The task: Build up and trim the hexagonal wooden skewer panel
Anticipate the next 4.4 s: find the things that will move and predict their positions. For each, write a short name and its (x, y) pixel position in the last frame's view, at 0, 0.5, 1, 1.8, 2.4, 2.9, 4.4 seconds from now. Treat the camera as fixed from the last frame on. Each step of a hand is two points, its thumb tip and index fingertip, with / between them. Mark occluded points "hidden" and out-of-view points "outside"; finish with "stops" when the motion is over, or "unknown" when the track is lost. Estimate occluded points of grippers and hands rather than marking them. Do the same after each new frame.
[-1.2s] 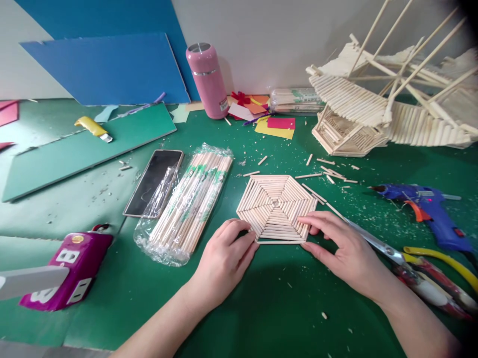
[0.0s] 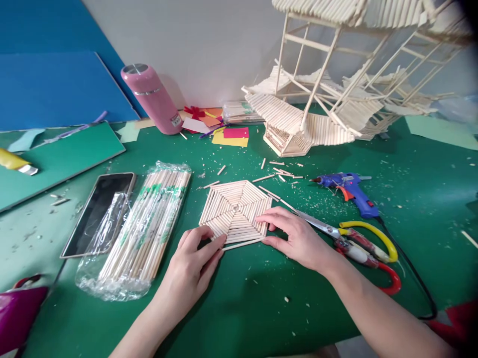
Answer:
left hand: (218, 251)/(229, 238) (217, 252)/(229, 238) (218, 254)/(231, 240) (217, 254)/(230, 239) (217, 254)/(231, 241) (218, 254)/(229, 241) (218, 264)/(229, 243)
right hand: (266, 237)/(255, 223) (266, 237)/(255, 224) (264, 239)/(254, 225) (261, 241)/(249, 225) (267, 239)/(262, 233) (264, 239)/(261, 235) (229, 250)/(223, 240)

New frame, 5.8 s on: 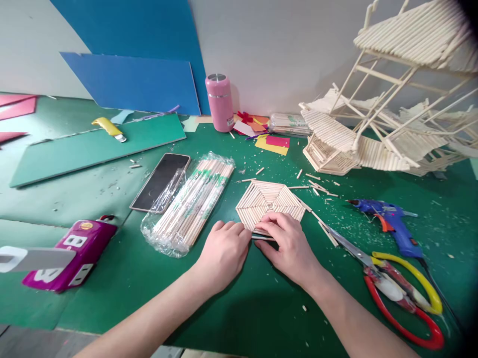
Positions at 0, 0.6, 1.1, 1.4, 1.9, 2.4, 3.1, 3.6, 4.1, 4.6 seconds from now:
left hand: (247, 240)/(245, 248) (225, 225)/(222, 242) (191, 234)/(196, 230) (249, 272)/(257, 266) (290, 315)/(283, 322) (277, 289)/(280, 282) (247, 233)/(252, 235) (247, 236)/(252, 237) (248, 237)/(253, 232) (246, 234)/(253, 233)

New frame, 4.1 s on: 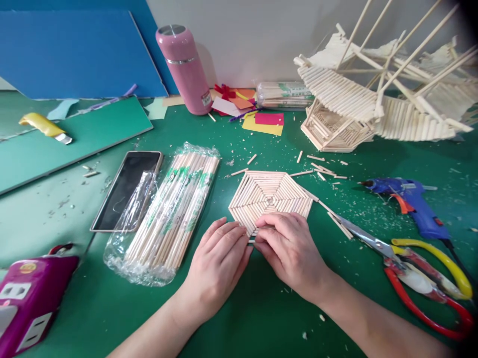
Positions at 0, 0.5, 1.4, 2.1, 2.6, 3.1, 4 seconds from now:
hexagonal wooden skewer panel: (270, 202) (271, 203) (270, 202) (270, 207) (276, 210) (275, 215) (270, 210)
left hand: (246, 248)/(252, 242) (244, 245)/(252, 243) (245, 245)/(252, 243) (241, 252)/(244, 231) (235, 229)/(242, 203) (257, 256)/(262, 231) (258, 254)/(262, 230)
right hand: (260, 240)/(257, 244) (259, 240)/(258, 244) (260, 240)/(257, 244) (291, 224)/(287, 204) (329, 234)/(311, 206) (321, 247)/(308, 227) (307, 243)/(297, 233)

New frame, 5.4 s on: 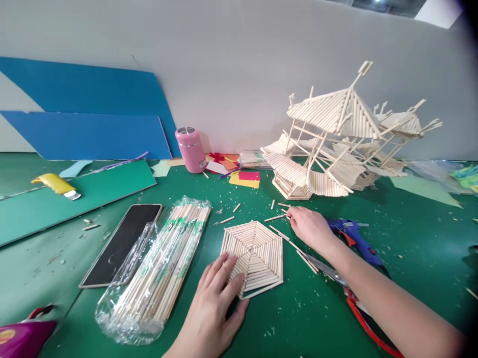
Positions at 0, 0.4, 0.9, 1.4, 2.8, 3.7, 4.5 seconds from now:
short wooden skewer piece: (227, 220) (227, 220) (227, 220) (226, 221) (285, 234) (266, 269) (252, 291)
left hand: (240, 297)/(247, 279) (242, 298)/(247, 280) (240, 300)/(246, 283) (241, 301)/(247, 281) (246, 259)/(248, 266) (264, 274)/(265, 276) (244, 303)/(246, 291)
right hand: (289, 220)/(289, 216) (295, 221)/(293, 223) (273, 221)/(271, 219) (228, 223)/(225, 216) (297, 262)/(291, 248) (279, 278)/(274, 271) (267, 289)/(260, 294)

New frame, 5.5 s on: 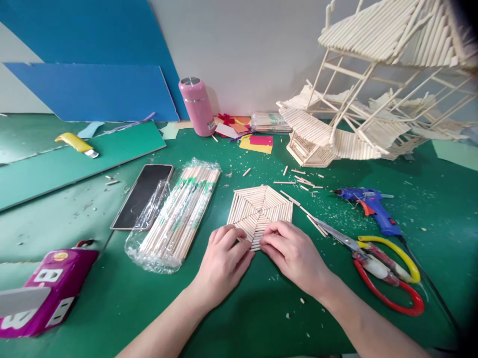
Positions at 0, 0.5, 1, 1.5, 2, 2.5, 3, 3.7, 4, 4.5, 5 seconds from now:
short wooden skewer piece: (255, 246) (268, 244) (280, 247) (283, 248) (286, 258) (297, 264) (287, 254) (288, 260) (294, 264) (298, 257) (248, 211)
scissors with red and yellow handles: (358, 249) (358, 249) (358, 249) (357, 247) (359, 249) (381, 253) (339, 284) (342, 291) (347, 302) (375, 244) (369, 243)
left hand: (250, 250)/(253, 248) (270, 252)/(279, 252) (283, 239)/(287, 252) (288, 241)/(288, 249) (292, 250)/(290, 257) (304, 267)/(299, 284) (289, 256)/(291, 259) (293, 264)/(304, 272) (298, 272)/(312, 282) (302, 260)/(304, 270) (250, 214)/(250, 211)
right hand: (267, 242)/(261, 247) (272, 249)/(270, 255) (385, 240)/(384, 231) (376, 258)/(375, 242) (392, 238)/(389, 231) (382, 274)/(378, 254) (337, 317)/(330, 262) (336, 326)/(327, 289) (336, 331)/(333, 309) (352, 258)/(358, 246) (380, 221)/(389, 219)

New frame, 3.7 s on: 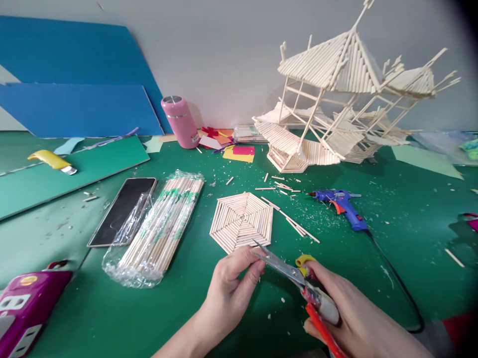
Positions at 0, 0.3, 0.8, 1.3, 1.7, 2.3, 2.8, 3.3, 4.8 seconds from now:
short wooden skewer piece: (261, 261) (266, 264) (270, 257) (225, 218) (233, 230) (230, 231) stops
scissors with red and yellow handles: (305, 283) (309, 292) (334, 238) (326, 239) stops
blue hot glue gun: (341, 201) (341, 201) (341, 201) (341, 201) (353, 192) (296, 225) (292, 232) (292, 233) (293, 240)
left hand: (265, 264)/(276, 271) (270, 271)/(281, 279) (272, 259)/(276, 269) (225, 221)/(227, 218) (232, 225)/(235, 229) (229, 227)/(233, 231) (230, 231)/(236, 243) (230, 231)/(236, 241) (228, 229)/(234, 230)
right hand: (309, 320)/(301, 286) (310, 325)/(308, 305) (326, 256)/(332, 243) (350, 219)/(358, 217) (359, 214)/(356, 214) (302, 252)/(297, 246) (294, 262)/(287, 245) (294, 261)/(290, 250) (296, 266)/(292, 249)

